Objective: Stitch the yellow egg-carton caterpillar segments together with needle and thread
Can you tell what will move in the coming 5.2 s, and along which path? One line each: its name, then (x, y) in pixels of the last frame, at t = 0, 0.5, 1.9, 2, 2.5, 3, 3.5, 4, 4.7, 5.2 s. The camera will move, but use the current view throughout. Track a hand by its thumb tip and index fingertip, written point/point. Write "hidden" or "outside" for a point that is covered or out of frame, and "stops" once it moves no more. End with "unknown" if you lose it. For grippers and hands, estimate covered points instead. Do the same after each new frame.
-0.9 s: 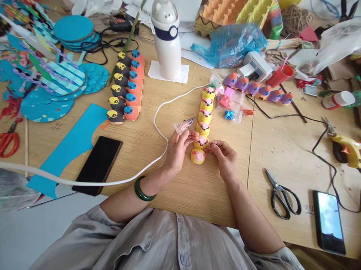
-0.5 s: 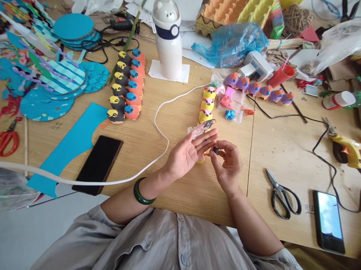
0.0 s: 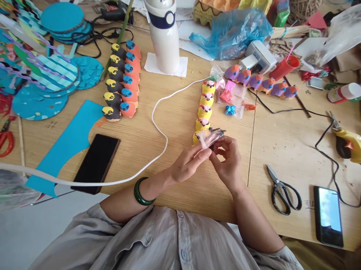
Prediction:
small clear plastic bag with black clay: (210, 137) (202, 132) (193, 125) (195, 127) (190, 124) (195, 128) (209, 136) (188, 121) (200, 127) (208, 131)
small black clay ball: (212, 148) (208, 145) (201, 136) (203, 137) (198, 134) hidden hidden hidden (205, 139) (213, 144)
left hand: (213, 151)/(222, 134) (207, 142)/(213, 130) (203, 135)/(207, 125) (203, 136)/(207, 126) (200, 135)/(202, 118) (199, 141)/(208, 128) (200, 142)/(212, 133) (194, 133)/(199, 120) (203, 142)/(211, 123) (204, 143)/(221, 136)
right hand: (207, 150)/(215, 141) (208, 149)/(210, 144) (215, 150)/(212, 131) (215, 151)/(208, 133) (216, 152)/(211, 134) (210, 160)/(203, 136) (205, 166)/(199, 138) (217, 156)/(210, 132) (215, 149)/(217, 135) (214, 148)/(213, 140)

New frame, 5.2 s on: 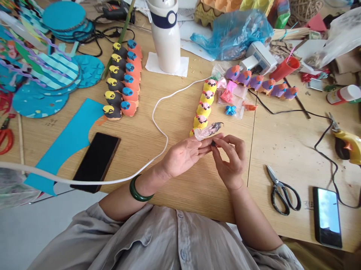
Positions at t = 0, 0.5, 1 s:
small black clay ball: (214, 143) (231, 138) (229, 139)
right hand: (215, 148)/(213, 139) (226, 140)/(231, 134) (227, 140)/(224, 136)

